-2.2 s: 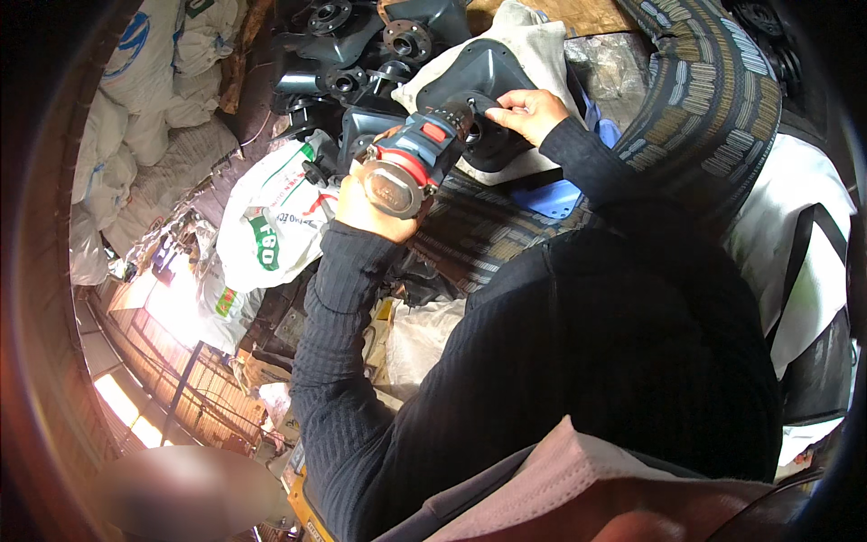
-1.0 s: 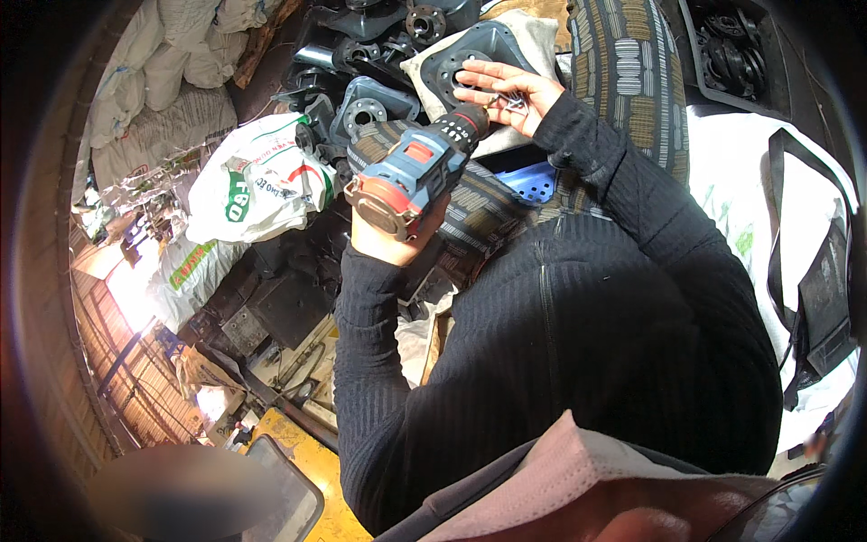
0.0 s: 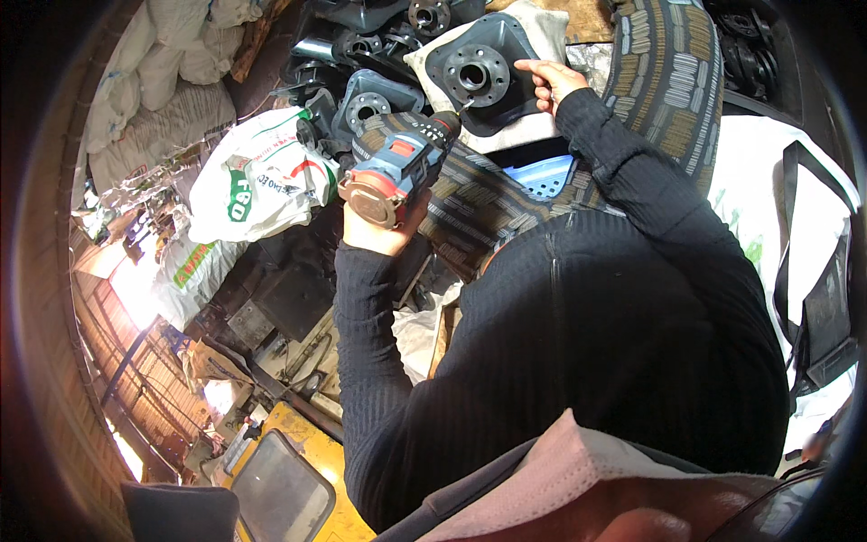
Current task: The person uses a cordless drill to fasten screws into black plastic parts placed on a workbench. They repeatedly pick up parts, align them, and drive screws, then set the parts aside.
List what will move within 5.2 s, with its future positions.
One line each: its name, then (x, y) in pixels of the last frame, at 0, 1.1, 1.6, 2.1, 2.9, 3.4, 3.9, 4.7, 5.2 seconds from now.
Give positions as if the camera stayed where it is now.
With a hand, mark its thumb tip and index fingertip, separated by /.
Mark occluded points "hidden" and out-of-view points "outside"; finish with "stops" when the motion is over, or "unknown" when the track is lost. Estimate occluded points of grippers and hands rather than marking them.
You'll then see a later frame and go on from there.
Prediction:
blue and red cordless drill: (398, 168) (415, 165) (426, 167) (423, 172) (427, 141) (441, 151) (446, 132) (493, 235) (493, 235)
black plastic horn: hidden hidden hidden hidden hidden hidden hidden (541, 294) (558, 273)
handful of silver screws: hidden hidden (539, 85) (530, 112) hidden hidden hidden hidden hidden
left hand: (426, 201)/(407, 168) (424, 182)/(422, 141) (459, 206)/(447, 172) (454, 205)/(445, 181) (447, 172)/(429, 125) (455, 154)/(461, 107) (460, 163)/(443, 112) (503, 301)/(489, 304) (555, 275)/(545, 266)
right hand: (529, 64)/(514, 65) (497, 76)/(506, 84) (526, 61)/(499, 62) (508, 75)/(482, 82) (491, 63)/(497, 73) (491, 72)/(498, 92) (497, 62)/(503, 76) (350, 8)/(356, 10) outside

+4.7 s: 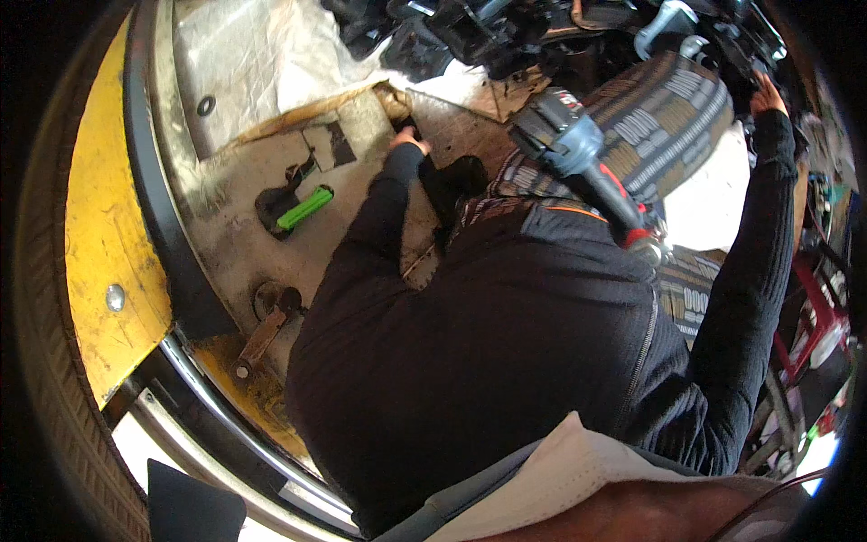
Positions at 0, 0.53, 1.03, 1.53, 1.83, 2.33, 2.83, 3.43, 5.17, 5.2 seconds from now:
blue and red cordless drill: (589, 165) (589, 165) (589, 165) (589, 165) (589, 165) (589, 165) (589, 165) (607, 161) (677, 104) (682, 102)
black plastic horn: (455, 183) (477, 189) (577, 174) (710, 168) (717, 178) (718, 178) (700, 166) stops
round black flange ring: hidden hidden hidden hidden hidden (760, 346) (703, 160) (709, 163) (696, 160) (697, 159)
left hand: (428, 144)/(411, 128) (466, 183)/(465, 168) outside (668, 187)/(697, 192) (677, 171)/(699, 168) (702, 148)/(709, 135) (704, 145)/(703, 132) (607, 165)/(637, 147) (680, 145)/(702, 129) (684, 143)/(706, 127)
right hand: (765, 77)/(757, 71) (784, 184)/(780, 173) (767, 224)/(761, 205) (742, 347)/(749, 346) (727, 294)/(707, 310) (751, 345)/(746, 352) (707, 208)/(709, 198) (722, 209)/(722, 193) (711, 177)/(702, 176) (708, 175)/(698, 175)

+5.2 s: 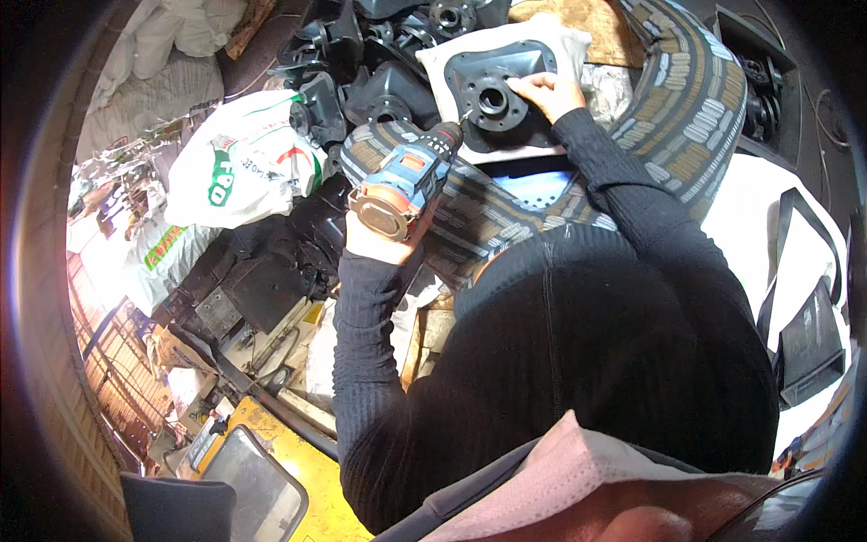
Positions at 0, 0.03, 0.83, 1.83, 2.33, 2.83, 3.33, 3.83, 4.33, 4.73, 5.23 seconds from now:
blue and red cordless drill: (405, 180) (400, 174) (387, 104) (402, 103) (409, 106) (448, 162) (418, 162) (412, 166) (431, 152) (439, 108) (432, 67)
black plastic horn: (500, 92) (498, 91) (498, 80) stops
left hand: (431, 208)/(413, 171) (428, 203)/(410, 165) (400, 139)/(393, 106) (406, 136)/(404, 107) (416, 144)/(411, 109) (471, 198)/(460, 158) (438, 194)/(431, 178) (433, 201)/(429, 173) (443, 183)/(449, 152) (443, 149)/(433, 108) (432, 113)/(428, 80)
right hand: (514, 80)/(522, 81) (511, 83)/(521, 86) (500, 73)/(502, 83) (501, 82)/(509, 90) (504, 86)/(512, 95) (544, 78)/(520, 66) (526, 88)/(512, 87) (520, 103)/(509, 108) (532, 82)/(517, 92) (510, 94)/(519, 97) (507, 101)/(515, 103)

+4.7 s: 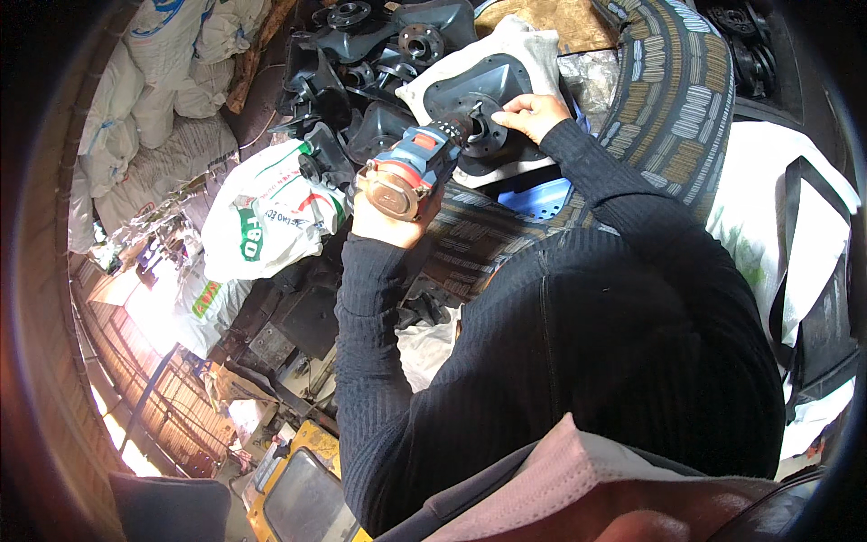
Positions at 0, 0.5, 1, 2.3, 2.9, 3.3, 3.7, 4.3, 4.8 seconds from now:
blue and red cordless drill: (416, 165) (385, 158) (420, 152) (437, 208) (423, 216) (425, 194) (423, 213) (412, 196) (443, 202)
handful of silver screws: hidden hidden hidden (504, 147) (536, 128) hidden hidden hidden (519, 135)
left hand: (433, 197)/(415, 160) (412, 170)/(402, 137) (432, 171)/(418, 142) (456, 258)/(439, 229) (444, 259)/(434, 235) (435, 231)/(417, 204) (430, 236)/(414, 193) (434, 224)/(420, 192) (470, 260)/(452, 227)
right hand: (493, 119)/(505, 118) (491, 128)/(502, 126) (491, 122)/(503, 123) (487, 131)/(466, 121) (516, 106)/(501, 104) (495, 101)/(502, 99) (492, 114)/(502, 120) (500, 105)/(504, 107) (512, 120)/(492, 106)

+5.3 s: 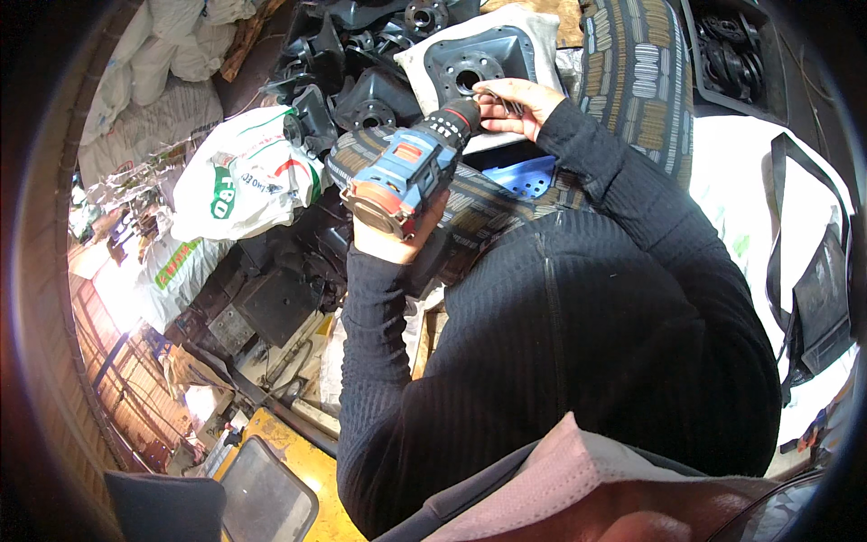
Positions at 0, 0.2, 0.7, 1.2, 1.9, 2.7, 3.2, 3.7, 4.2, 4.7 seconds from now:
blue and red cordless drill: (410, 168) (411, 166) (415, 181) (414, 164) (444, 183) (480, 233) (475, 242) stops
black plastic horn: (478, 72) (478, 72) (478, 72) (478, 72) (482, 53) (468, 71) (362, 41) (346, 52) hidden hidden
round black flange ring: (470, 80) (470, 80) (470, 80) (470, 80) (473, 72) (458, 58) (366, 45) (315, 45) hidden hidden
black plastic horn: hidden hidden hidden hidden hidden hidden hidden (577, 256) (524, 264) (375, 85)
left hand: (443, 197)/(429, 166) (440, 195)/(426, 166) (441, 202)/(428, 174) (436, 184)/(427, 154) (443, 154)/(450, 134) (476, 253)/(458, 201) (443, 294)/(430, 291) (588, 249)/(586, 255) (513, 294)/(514, 293) (298, 158)/(289, 140)
right hand: (495, 85)/(477, 90) (487, 96)/(474, 100) (489, 91)/(479, 94) (515, 66)/(511, 69) (484, 80)/(495, 97) (494, 39)/(501, 55) (344, 29)/(334, 24) (375, 20)/(350, 25) outside (738, 22)/(747, 37)

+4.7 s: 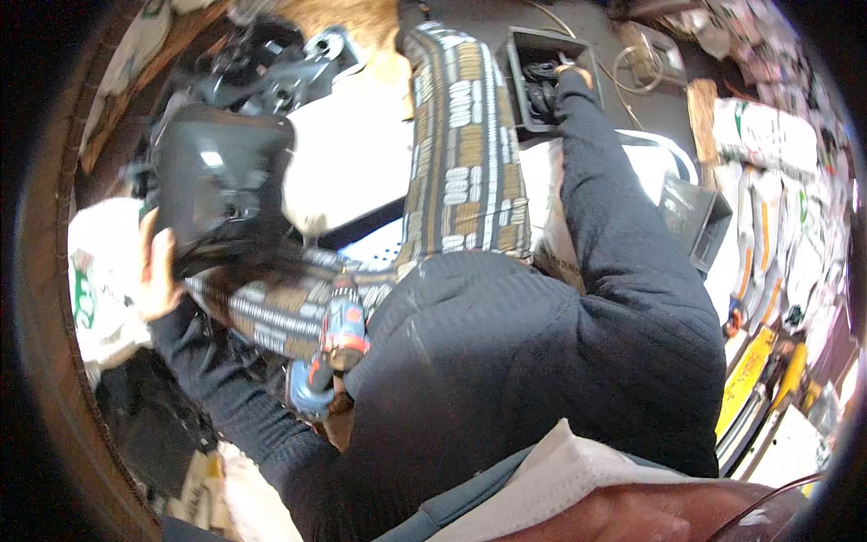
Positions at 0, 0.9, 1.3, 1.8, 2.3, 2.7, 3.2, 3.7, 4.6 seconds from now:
blue and red cordless drill: (340, 332) (340, 332) (340, 332) (340, 332) (331, 329) (265, 311) (261, 293) (257, 308) (219, 256)
black plastic horn: (224, 187) (307, 171) (301, 178) stops
round black flange ring: hidden (392, 43) (301, 166) (301, 178) stops
handful of silver screws: hidden hidden hidden hidden hidden (350, 192) (333, 205) (339, 197) hidden
left hand: (158, 263)/(147, 245) (311, 184)/(276, 152) (280, 182)/(273, 178) (290, 213)/(289, 194) (328, 355)/(304, 311) (298, 329)/(277, 292) (295, 307)/(276, 276) (283, 335)/(263, 310) (255, 276)/(235, 254)
right hand: (525, 65)/(533, 75) (422, 40)/(422, 26) (312, 146)/(311, 144) (315, 158)/(320, 159) (329, 155)/(333, 160) (329, 184)/(307, 172) (327, 223)/(291, 203) (337, 224)/(293, 212) (309, 163)/(326, 173)

